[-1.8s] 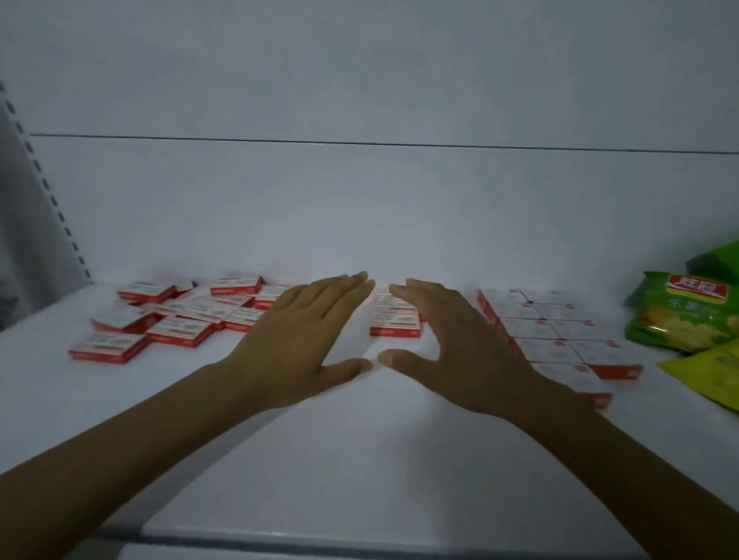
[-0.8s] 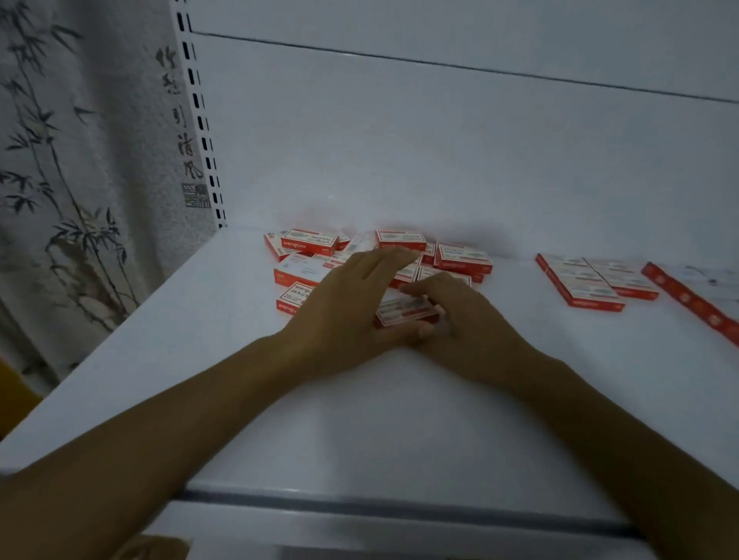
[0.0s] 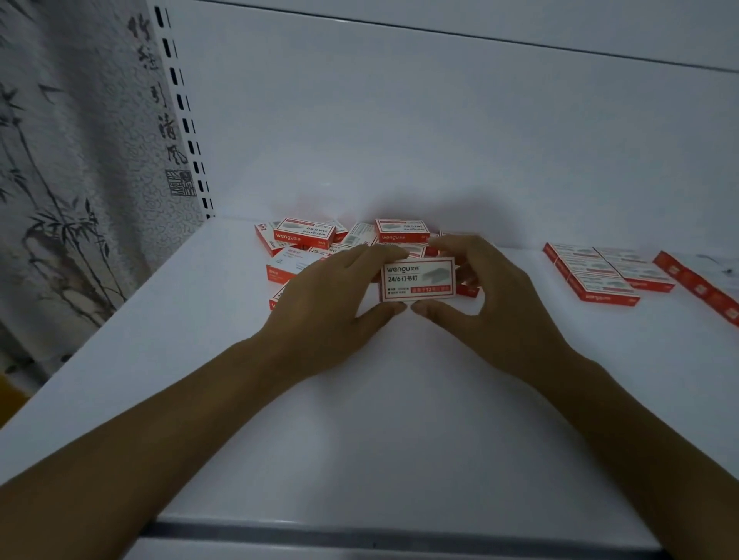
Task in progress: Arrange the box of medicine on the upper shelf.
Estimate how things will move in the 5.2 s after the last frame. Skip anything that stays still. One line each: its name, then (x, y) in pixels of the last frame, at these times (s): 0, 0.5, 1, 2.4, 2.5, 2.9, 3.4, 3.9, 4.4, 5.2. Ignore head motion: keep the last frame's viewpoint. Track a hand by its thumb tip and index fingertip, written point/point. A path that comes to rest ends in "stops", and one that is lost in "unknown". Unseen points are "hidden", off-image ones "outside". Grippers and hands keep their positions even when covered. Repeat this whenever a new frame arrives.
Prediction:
small red and white box: (418, 279) (496, 301) (716, 346) (720, 304) (706, 294) (696, 293) (697, 291) (722, 298) stops
left hand: (402, 302)/(403, 247) (439, 351)/(438, 262) (695, 365)/(678, 282) (692, 346)/(647, 300) (693, 345)/(648, 299) (692, 348)/(649, 307) (679, 331)/(614, 269) (650, 314)/(615, 268) (641, 316)/(604, 270) (522, 334)/(455, 256)
right hand: (413, 300)/(427, 242) (504, 325)/(513, 276) (715, 355)/(699, 305) (692, 317)/(666, 292) (675, 315)/(655, 284) (655, 303)/(641, 262) (649, 294)/(631, 262) (651, 295)/(632, 265) (645, 296)/(625, 265) (508, 303)/(487, 256)

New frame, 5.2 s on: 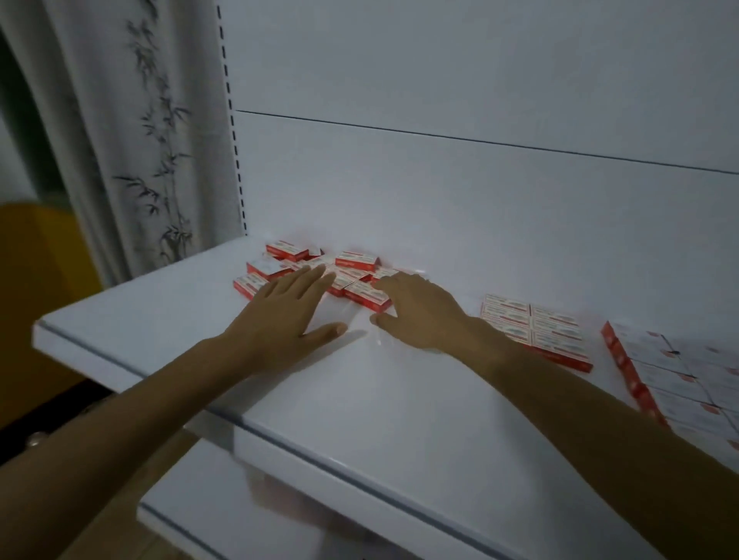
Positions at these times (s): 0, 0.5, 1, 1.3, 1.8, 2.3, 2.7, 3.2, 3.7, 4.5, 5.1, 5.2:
small red and white box: (368, 296) (360, 314) (431, 288) (517, 281) (537, 286) (512, 312) (496, 358) (488, 348) stops
left hand: (348, 324)/(336, 270) (327, 332)/(316, 285) (420, 291)/(435, 283) (504, 286)/(510, 279) (533, 295)/(536, 277) (513, 364)/(486, 276) (502, 382)/(492, 298) (489, 361)/(488, 316) (494, 366)/(489, 326) (384, 343)/(380, 288) (372, 320)/(363, 263) (377, 305)/(365, 243)
right hand: (370, 312)/(375, 279) (351, 319)/(361, 290) (422, 302)/(424, 249) (518, 307)/(552, 248) (555, 304)/(579, 261) (527, 331)/(541, 295) (509, 361)/(508, 343) (505, 367)/(498, 340) (504, 362)/(498, 336) (411, 292)/(412, 279) (383, 287)/(397, 264) (385, 280)/(395, 254)

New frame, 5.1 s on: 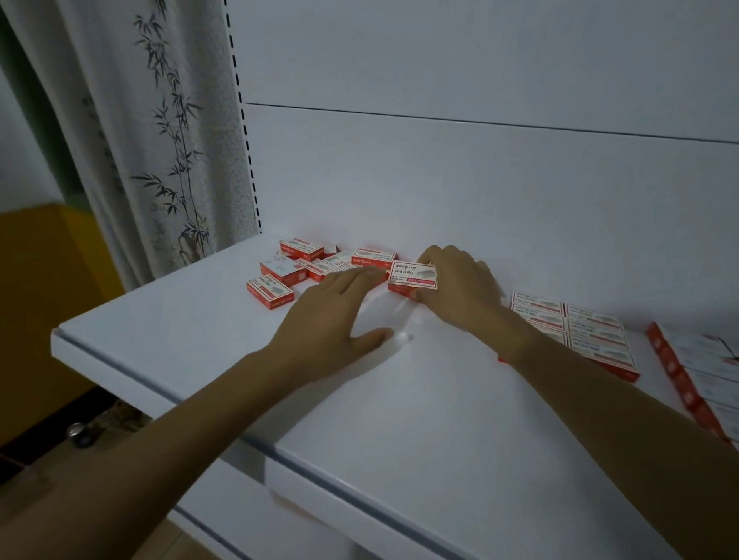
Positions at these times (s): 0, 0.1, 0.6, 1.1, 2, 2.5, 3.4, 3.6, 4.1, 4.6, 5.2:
small red and white box: (412, 276) (414, 269) (417, 221) (558, 258) (604, 388) (602, 375) stops
small red and white box: (324, 270) (324, 270) (324, 270) (324, 270) (324, 270) (324, 270) (324, 270) (335, 269) (343, 289) (353, 310) (324, 254)
small red and white box: (317, 268) (317, 268) (317, 268) (317, 268) (317, 268) (317, 268) (317, 268) (317, 268) (320, 282) (338, 298) (368, 322)
left hand: (395, 327)/(386, 264) (401, 310)/(388, 243) (395, 239)/(390, 184) (538, 274)/(544, 217) (567, 389)/(555, 331) (563, 391)/(559, 353) (318, 309)/(326, 286) (281, 290)/(294, 269) (265, 307)/(296, 266) (286, 297)/(312, 263) (311, 279)/(334, 214)
right hand: (407, 287)/(422, 262) (410, 281)/(419, 253) (414, 242)/(422, 191) (552, 284)/(571, 232) (600, 391)/(601, 357) (595, 377)/(593, 349) (338, 292)/(346, 274) (315, 275)/(329, 251) (305, 297)/(317, 281) (324, 305)/(357, 302) (323, 274)/(351, 248)

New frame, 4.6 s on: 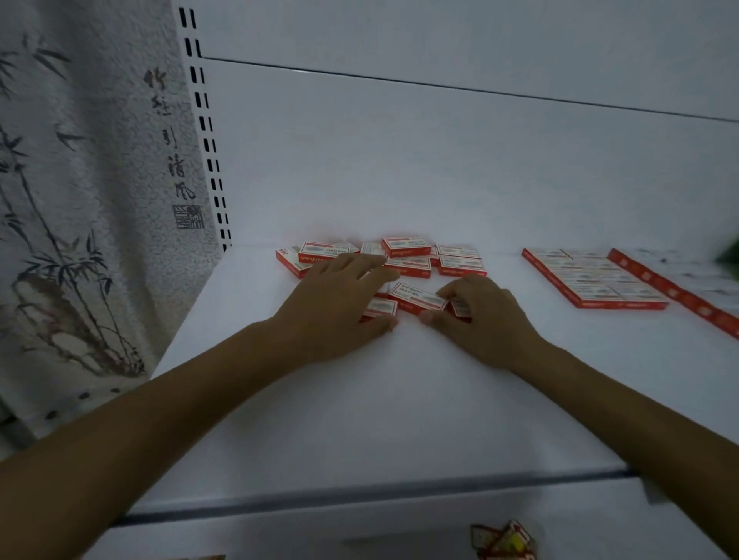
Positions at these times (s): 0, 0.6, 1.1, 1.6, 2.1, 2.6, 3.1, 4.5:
small red and white box: (461, 305) (498, 251) (674, 272) (702, 304) (646, 337) (623, 321) (605, 313) hidden
small red and white box: (416, 298) (472, 312) (472, 312) (472, 312) (472, 312) (472, 312) (472, 312) (501, 255)
left hand: (398, 314)/(399, 266) (487, 283)/(460, 203) (676, 298)/(665, 239) (735, 323)/(697, 274) (666, 343)/(621, 287) (652, 332)/(616, 283) (641, 335)/(603, 295) (524, 250)/(481, 234)
right hand: (423, 309)/(437, 295) (519, 273)/(518, 238) (711, 295)/(713, 249) outside/(734, 288) (716, 352)/(669, 324) (703, 346)/(641, 311) (662, 332)/(627, 300) (508, 274)/(495, 233)

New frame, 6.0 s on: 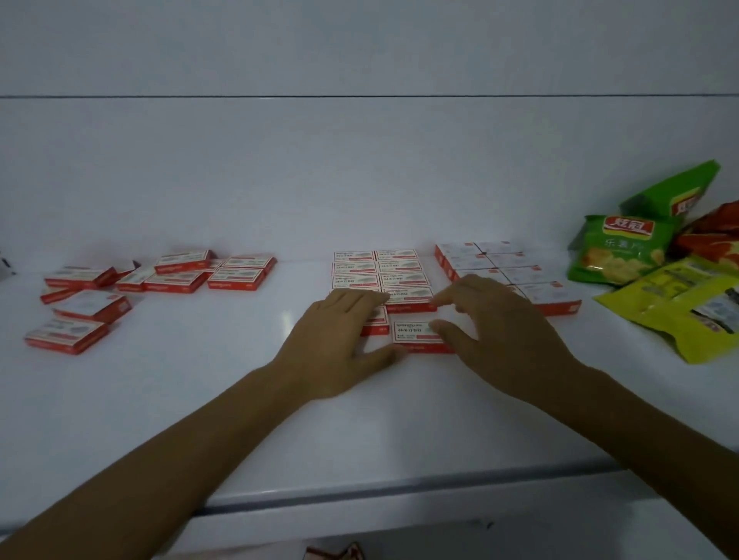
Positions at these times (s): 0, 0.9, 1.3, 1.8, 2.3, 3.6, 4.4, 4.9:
small red and white box: (420, 334) (408, 315) hidden hidden hidden (414, 320) stops
small red and white box: (185, 261) (185, 261) (185, 261) (178, 269) (171, 277) (344, 238) (381, 268) (391, 265)
left hand: (403, 348)/(393, 293) (387, 343)/(377, 295) (195, 334)/(195, 287) (42, 339)/(61, 300) (119, 300)/(134, 289) (328, 246)/(329, 232) (398, 258)/(409, 266) (380, 271)/(385, 273)
right hand: (426, 317)/(425, 289) (379, 322)/(378, 281) (218, 325)/(220, 288) (115, 286)/(114, 264) (148, 290)/(158, 259) (312, 252)/(330, 212) (390, 277)/(405, 215) (407, 260)/(420, 230)

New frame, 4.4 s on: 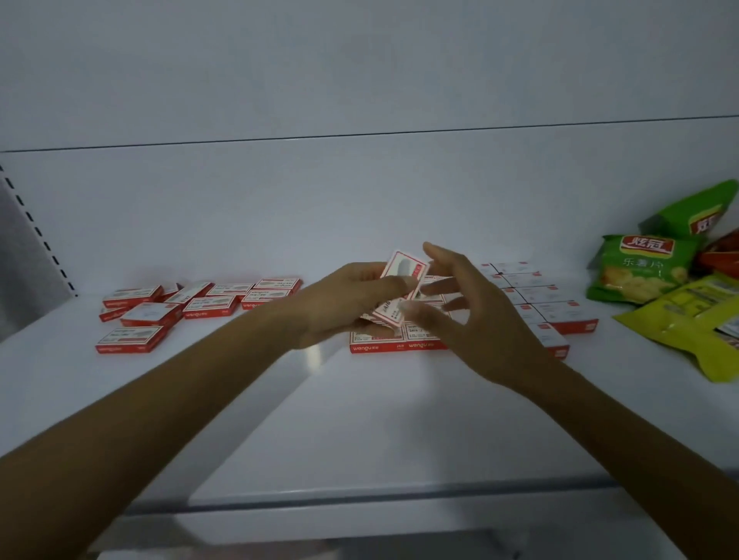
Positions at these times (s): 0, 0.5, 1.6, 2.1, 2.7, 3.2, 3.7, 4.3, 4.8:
small red and white box: (397, 289) (407, 286) (374, 274) (373, 274) (372, 276) (385, 274) stops
left hand: (412, 280)/(423, 287) (395, 291)/(400, 293) (371, 306)/(359, 292) (374, 310)/(367, 293) (374, 304)/(367, 286) (272, 299)/(252, 260) (115, 318)/(96, 272) (130, 319)/(130, 286) (141, 334)/(145, 316)
right hand: (404, 297)/(418, 240) (420, 282)/(432, 254) (361, 283)/(364, 267) (361, 288)/(363, 267) (366, 279)/(363, 267) (264, 267)/(263, 252) (163, 271)/(162, 258) (191, 300)/(179, 288) (181, 307)/(182, 293)

